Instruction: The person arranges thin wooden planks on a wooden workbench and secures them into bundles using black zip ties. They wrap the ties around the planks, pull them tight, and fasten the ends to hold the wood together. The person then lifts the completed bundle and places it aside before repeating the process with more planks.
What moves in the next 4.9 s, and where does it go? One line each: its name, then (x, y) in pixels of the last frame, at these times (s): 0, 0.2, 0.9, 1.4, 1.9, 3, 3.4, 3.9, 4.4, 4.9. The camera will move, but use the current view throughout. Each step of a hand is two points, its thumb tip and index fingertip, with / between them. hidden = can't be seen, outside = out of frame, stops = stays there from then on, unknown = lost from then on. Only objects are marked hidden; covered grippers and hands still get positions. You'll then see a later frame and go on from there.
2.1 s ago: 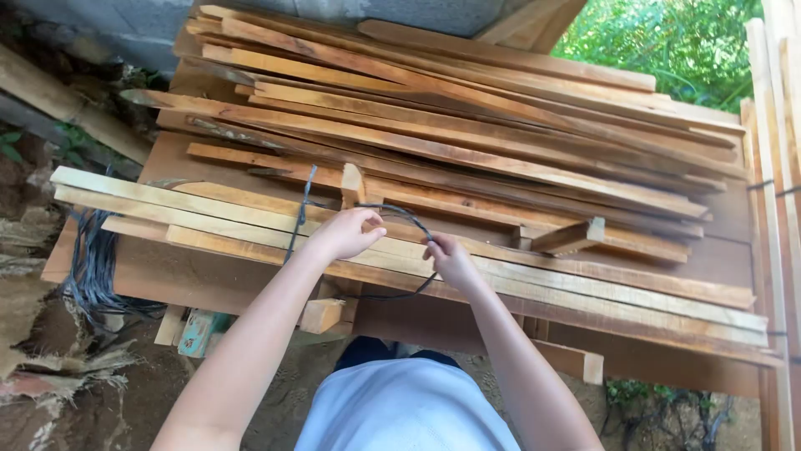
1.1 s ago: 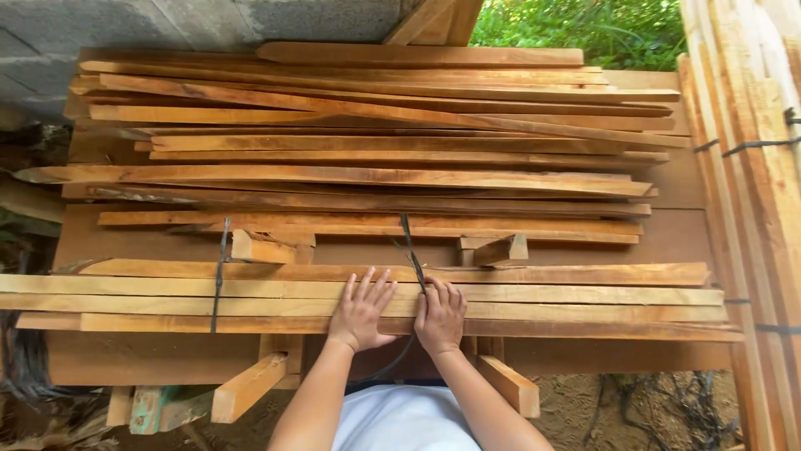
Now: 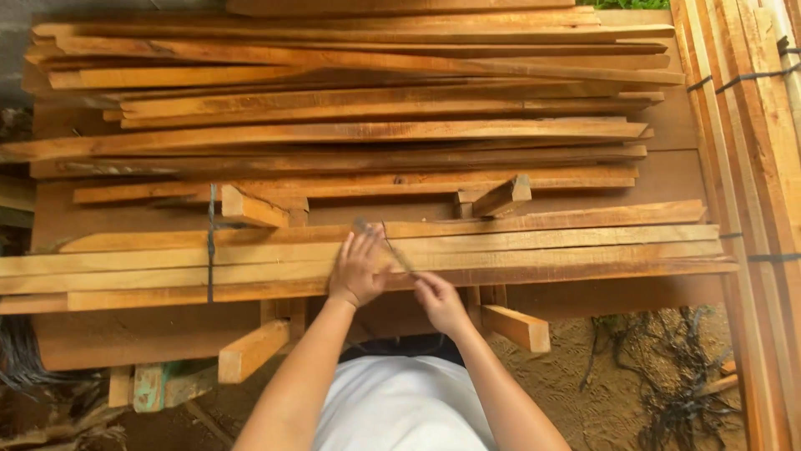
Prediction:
black tie strap: (403, 262) (427, 356) (406, 203) (411, 192) (392, 199) (436, 200) (434, 274) (436, 220) (425, 207) (434, 195)
left hand: (392, 265)/(385, 232) (367, 242)/(365, 221) (429, 215)/(411, 223) (428, 202)/(416, 208) (430, 222)/(399, 232) (442, 195)/(437, 214) (454, 195)/(445, 216) (418, 243)/(423, 232) (424, 222)/(419, 228) (433, 210)/(428, 223)
right hand: (416, 287)/(410, 276) (408, 329)/(404, 329) (417, 281)/(421, 278) (420, 280)/(420, 280) (424, 282)/(421, 285) (432, 283)/(439, 279) (429, 239)/(429, 229) (429, 227)/(423, 232) (437, 260)/(438, 263) (441, 330)/(431, 337)

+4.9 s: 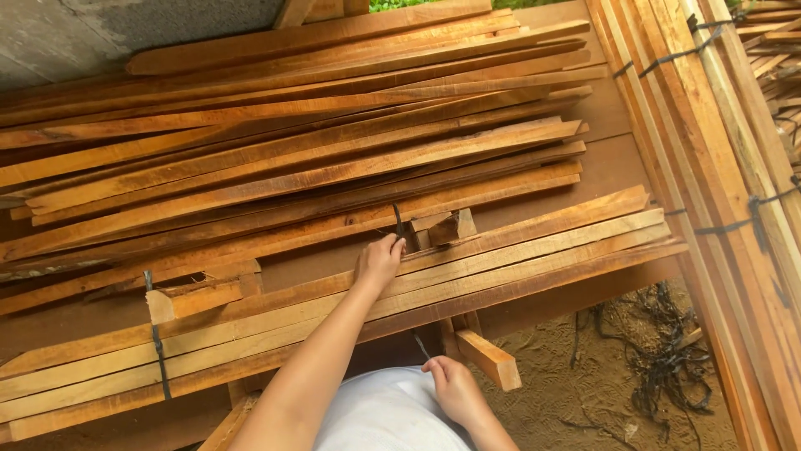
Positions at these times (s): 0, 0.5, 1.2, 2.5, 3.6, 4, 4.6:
black tie strap: (399, 225) (411, 277) (408, 270) (399, 234) (405, 263) (390, 231) (388, 234)
left hand: (401, 240)/(399, 254) (403, 240)/(403, 254) (406, 250)/(409, 256) (398, 248)/(397, 250) (397, 240)/(397, 257) (393, 239)/(398, 253) (399, 239)/(405, 235)
right hand: (433, 365)/(425, 373) (414, 242)/(404, 259) (426, 243)/(414, 246) (403, 231)/(397, 229) (400, 226)/(397, 228) (398, 259)/(402, 255) (399, 248)/(399, 247)

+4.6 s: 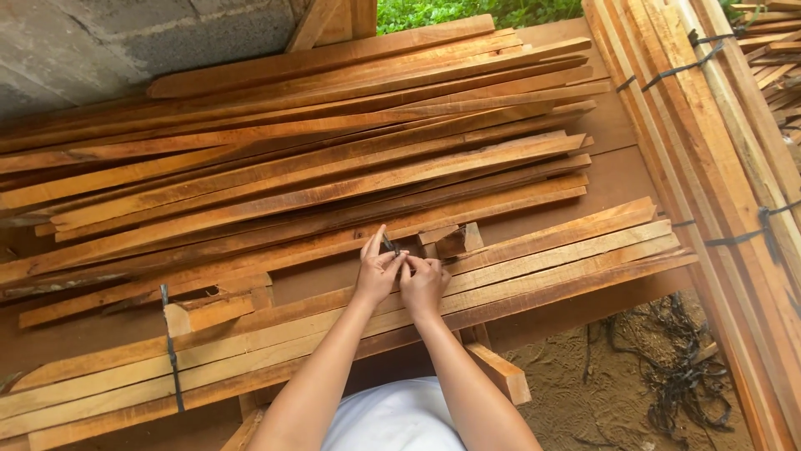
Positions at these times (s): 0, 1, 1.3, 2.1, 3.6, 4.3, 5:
black tie strap: (393, 249) (400, 255) (411, 262) (395, 259) (399, 266) (402, 252) (399, 266)
left hand: (404, 255)/(409, 250) (400, 249)/(400, 265) (407, 262)/(405, 260) (407, 263)/(404, 261) (391, 240)/(399, 251) (400, 257)/(408, 269) (395, 249)/(401, 258)
right hand: (404, 264)/(403, 262) (400, 254)/(400, 267) (407, 251)/(408, 262) (410, 273)/(405, 268) (401, 288)/(405, 296) (402, 288)/(405, 289) (398, 282)/(406, 287)

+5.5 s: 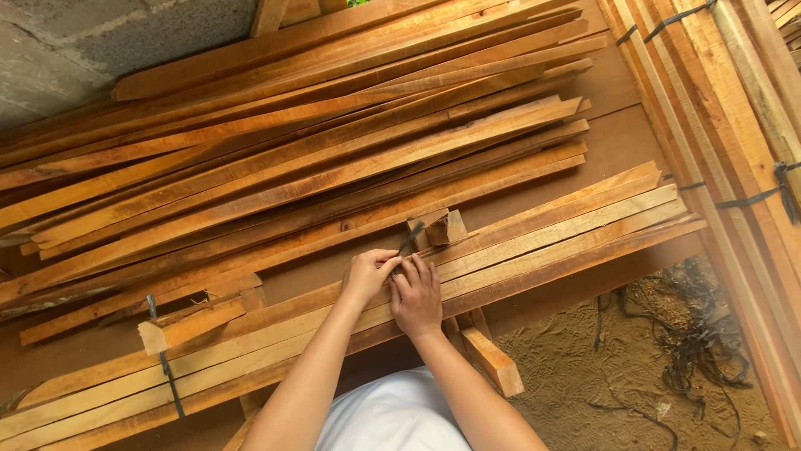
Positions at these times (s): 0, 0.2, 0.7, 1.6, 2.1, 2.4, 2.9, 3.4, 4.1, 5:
black tie strap: (405, 248) (392, 260) (396, 251) (392, 257) (393, 266) (391, 251) (390, 252) (403, 260) (404, 274) (403, 273)
left hand: (396, 263)/(398, 256) (404, 258)/(402, 253) (391, 267)/(393, 263) (394, 242)/(400, 251) (391, 243)/(398, 251) (393, 240)/(398, 249) (390, 235)/(396, 244) (391, 270)/(407, 251) (397, 267)/(401, 256) (393, 255)/(397, 251)
right hand: (389, 279)/(398, 281) (388, 279)/(399, 283) (387, 280)/(396, 283) (389, 279)/(396, 283) (389, 285)/(395, 293) (394, 256)/(391, 255) (389, 267)/(394, 261) (395, 257)/(395, 267) (398, 258)/(395, 261) (396, 262)/(392, 260)

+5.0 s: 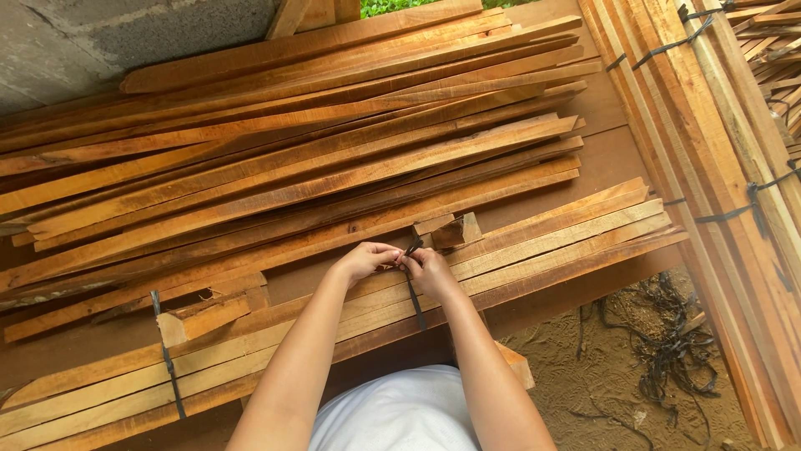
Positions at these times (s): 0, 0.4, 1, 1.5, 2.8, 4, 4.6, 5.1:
black tie strap: (409, 273) (411, 273) (410, 274) (406, 257) (407, 264) (404, 266) (407, 279) (413, 293)
left hand: (400, 255)/(403, 252) (381, 252)/(391, 245) (402, 266)/(405, 259) (401, 265)/(402, 261) (403, 265)/(404, 262) (401, 255)/(399, 254) (404, 251)/(404, 248) (402, 264)/(402, 262)
right hand: (404, 261)/(399, 259) (407, 259)/(400, 263) (408, 257)/(405, 257) (402, 269)/(403, 258) (407, 269)/(406, 269) (406, 282)/(411, 289) (404, 260)/(408, 257) (400, 251)/(400, 250)

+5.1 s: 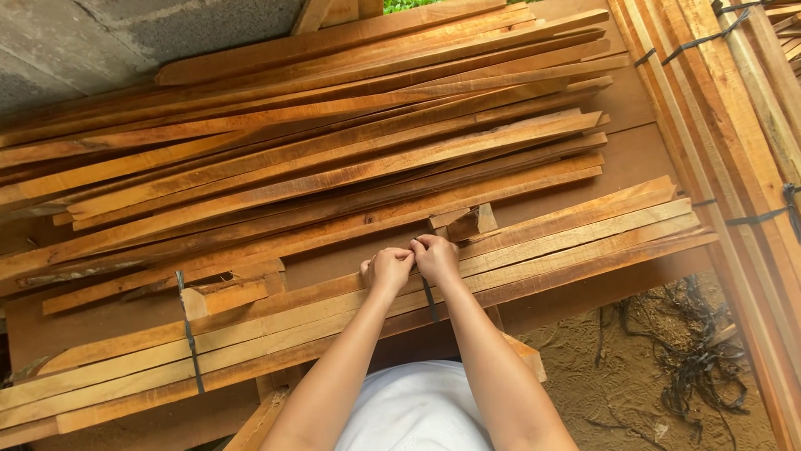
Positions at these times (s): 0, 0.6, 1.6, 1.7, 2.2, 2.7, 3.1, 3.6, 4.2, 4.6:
black tie strap: (424, 283) (426, 277) (426, 255) (426, 255) (426, 255) (426, 255) (438, 283) (443, 305) (445, 306) (444, 321)
bundle of thin wooden planks: (360, 306) (360, 306) (360, 306) (360, 306) (360, 306) (360, 306) (343, 316) (354, 322) (358, 312) (360, 332)
left hand: (414, 256)/(414, 255) (416, 256)/(418, 255) (371, 314)/(336, 284) (386, 329)/(341, 286) (377, 344)/(361, 293) (383, 345)/(363, 299) (351, 367)/(351, 369) (349, 372)/(346, 354) (346, 350)/(341, 328) (368, 378)/(366, 381)
right hand: (413, 244)/(413, 244) (415, 224)/(409, 228) (403, 298)/(419, 261) (403, 298)/(420, 261) (359, 283)/(378, 263) (335, 280)/(377, 278) (352, 329)/(381, 285) (377, 347)/(378, 302) (379, 352)/(379, 304) (381, 364)/(382, 312)

